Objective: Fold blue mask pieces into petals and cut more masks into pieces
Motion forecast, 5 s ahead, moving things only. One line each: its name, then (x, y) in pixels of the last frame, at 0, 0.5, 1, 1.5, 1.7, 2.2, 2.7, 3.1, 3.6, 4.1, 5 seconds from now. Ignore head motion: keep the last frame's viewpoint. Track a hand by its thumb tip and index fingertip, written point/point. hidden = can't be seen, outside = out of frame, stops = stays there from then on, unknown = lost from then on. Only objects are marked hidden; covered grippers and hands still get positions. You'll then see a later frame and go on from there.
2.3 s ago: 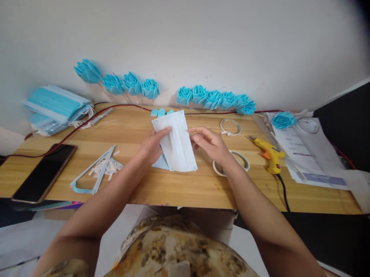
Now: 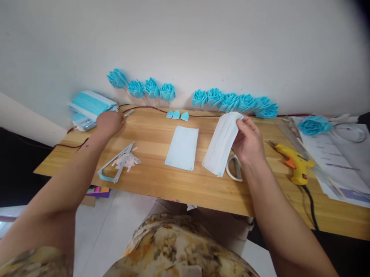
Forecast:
pale blue mask piece: (222, 144) (219, 144) (219, 147) (201, 157) stops
thin white nose strip: hidden hidden hidden (180, 124) (194, 131) (199, 140) (205, 129) hidden hidden hidden hidden
right hand: (236, 119)/(236, 117) (232, 120)/(234, 120) (229, 122)/(229, 123) (202, 130)/(199, 128) (194, 129)/(198, 138) (208, 124)/(207, 136) (195, 133)/(197, 140) (231, 120)/(233, 129) (224, 136)/(224, 141) stops

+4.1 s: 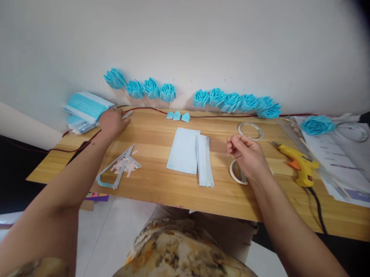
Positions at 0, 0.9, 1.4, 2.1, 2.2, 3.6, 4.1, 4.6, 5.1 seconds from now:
thin white nose strip: hidden hidden hidden (159, 116) (172, 119) hidden hidden hidden hidden
right hand: (231, 138)/(229, 142) (229, 137)/(228, 142) (229, 138)/(228, 142) (223, 137)/(221, 139) (217, 136)/(213, 136) (222, 146)/(216, 143) (226, 144)/(220, 142) stops

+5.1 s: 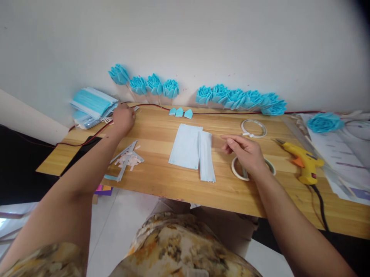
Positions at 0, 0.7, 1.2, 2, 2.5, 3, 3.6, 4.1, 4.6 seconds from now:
thin white nose strip: hidden (192, 128) (196, 136) (201, 139) (197, 139) (188, 130) (181, 121) (195, 140) hidden
left hand: (133, 113)/(134, 114) (188, 137)/(186, 138) (192, 142)/(190, 142) (179, 152)/(175, 158) (192, 148)/(188, 152) (140, 109)/(139, 119) (173, 126)/(170, 129) (187, 147)/(183, 151) (135, 116)/(134, 118)
right hand: (227, 139)/(220, 138) (197, 133)/(195, 130) (199, 135)/(200, 138) (217, 125)/(218, 134) (201, 132)/(203, 140) (220, 135)/(220, 141) (210, 133)/(207, 133) (201, 128)/(203, 139) (232, 136)/(225, 140)

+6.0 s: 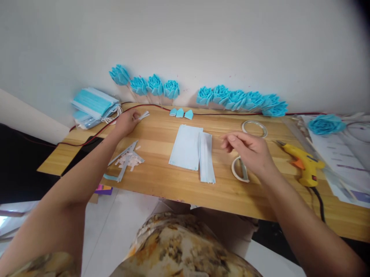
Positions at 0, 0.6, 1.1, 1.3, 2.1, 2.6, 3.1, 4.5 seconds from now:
thin white nose strip: hidden hidden (199, 128) (200, 132) (193, 140) hidden hidden hidden
left hand: (141, 120)/(140, 116) (143, 122)/(143, 124) (187, 143)/(185, 147) (188, 148)/(182, 152) (182, 147)/(177, 152) (140, 129)/(139, 132) (134, 123)/(132, 124) (140, 114)/(136, 110)
right hand: (227, 135)/(220, 140) (195, 134)/(189, 139) (193, 129)/(195, 137) (194, 134)/(198, 143) (204, 129)/(206, 134) (239, 125)/(241, 130) (249, 142)/(250, 144) (243, 144)/(240, 147)

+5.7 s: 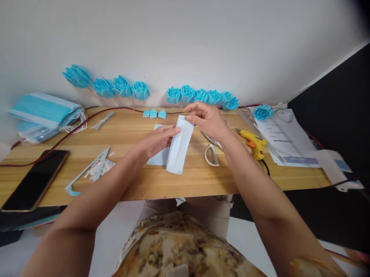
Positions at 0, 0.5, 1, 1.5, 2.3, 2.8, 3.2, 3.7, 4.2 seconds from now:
pale blue mask piece: (180, 145) (173, 137) (172, 137) (169, 139) stops
white-handled scissors: (213, 147) (213, 147) (213, 147) (213, 147) (214, 146) (191, 141) (191, 141) (194, 142) (196, 144)
left hand: (182, 126)/(185, 132) (172, 126)/(173, 123) (173, 126)/(173, 127) (178, 131)/(174, 132) (176, 131)/(169, 134) (178, 132)/(173, 135) (180, 134)/(173, 138) (181, 137)/(175, 140) (178, 136)/(172, 138)
right hand: (184, 118)/(183, 114) (186, 121)/(180, 129) (178, 128)/(182, 134) (177, 127)/(182, 134) (212, 154)/(213, 141) (189, 155)/(183, 144) (189, 152)/(184, 149) (192, 153)/(183, 144) (195, 158)/(184, 141)

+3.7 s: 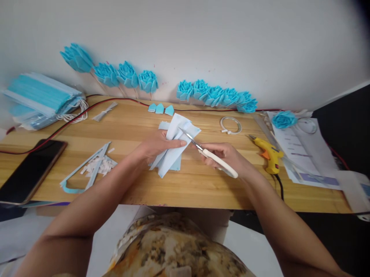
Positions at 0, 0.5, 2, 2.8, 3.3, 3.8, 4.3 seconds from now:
pale blue mask piece: (175, 144) (174, 142) (177, 144) (177, 152) (178, 152) (180, 160) (181, 163)
white-handled scissors: (206, 152) (208, 154) (225, 158) stops
thin white nose strip: hidden hidden hidden hidden hidden (157, 115) (175, 133)
left hand: (190, 142)/(182, 144) (187, 141)/(179, 141) (166, 114)/(160, 106) (186, 133)/(178, 136) (185, 134)/(177, 137) (144, 101)/(144, 111) (173, 122)/(170, 130)
right hand: (200, 162)/(190, 149) (204, 168)/(192, 146) (182, 135)/(181, 140) (182, 136)/(179, 139) (182, 136)/(182, 142) (179, 143)/(180, 148) (178, 140)/(178, 143)

